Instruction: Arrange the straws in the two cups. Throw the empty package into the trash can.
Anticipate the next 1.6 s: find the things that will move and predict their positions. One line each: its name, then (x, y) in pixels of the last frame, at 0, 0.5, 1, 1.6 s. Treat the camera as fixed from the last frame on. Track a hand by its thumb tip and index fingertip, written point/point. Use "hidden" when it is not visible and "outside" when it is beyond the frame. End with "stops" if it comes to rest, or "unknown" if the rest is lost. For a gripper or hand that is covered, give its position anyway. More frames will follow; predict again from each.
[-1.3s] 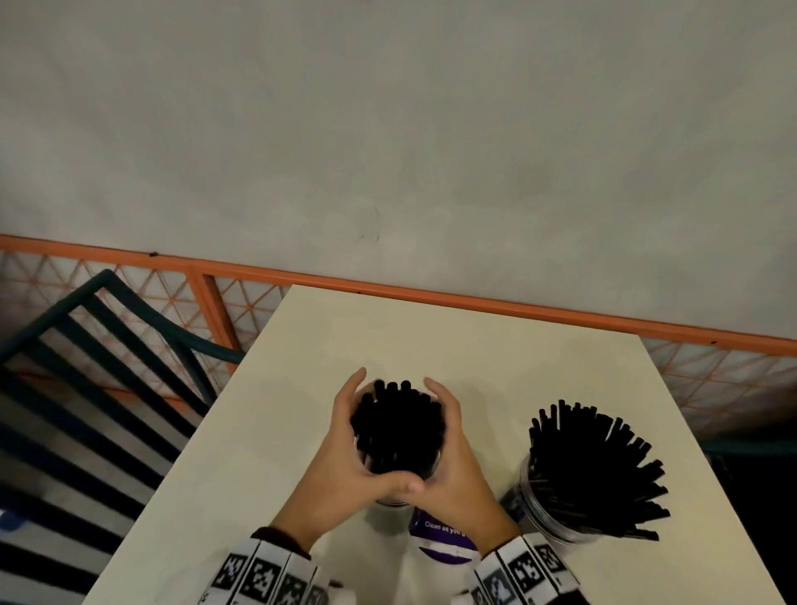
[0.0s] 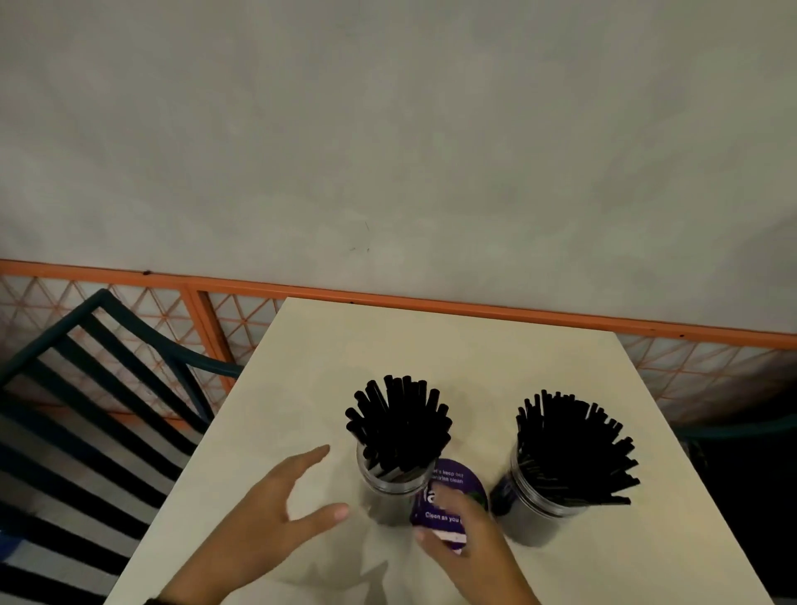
left hand: (348, 516)/(335, 436) outside outside outside
right hand: (421, 547)/(423, 481) outside outside outside

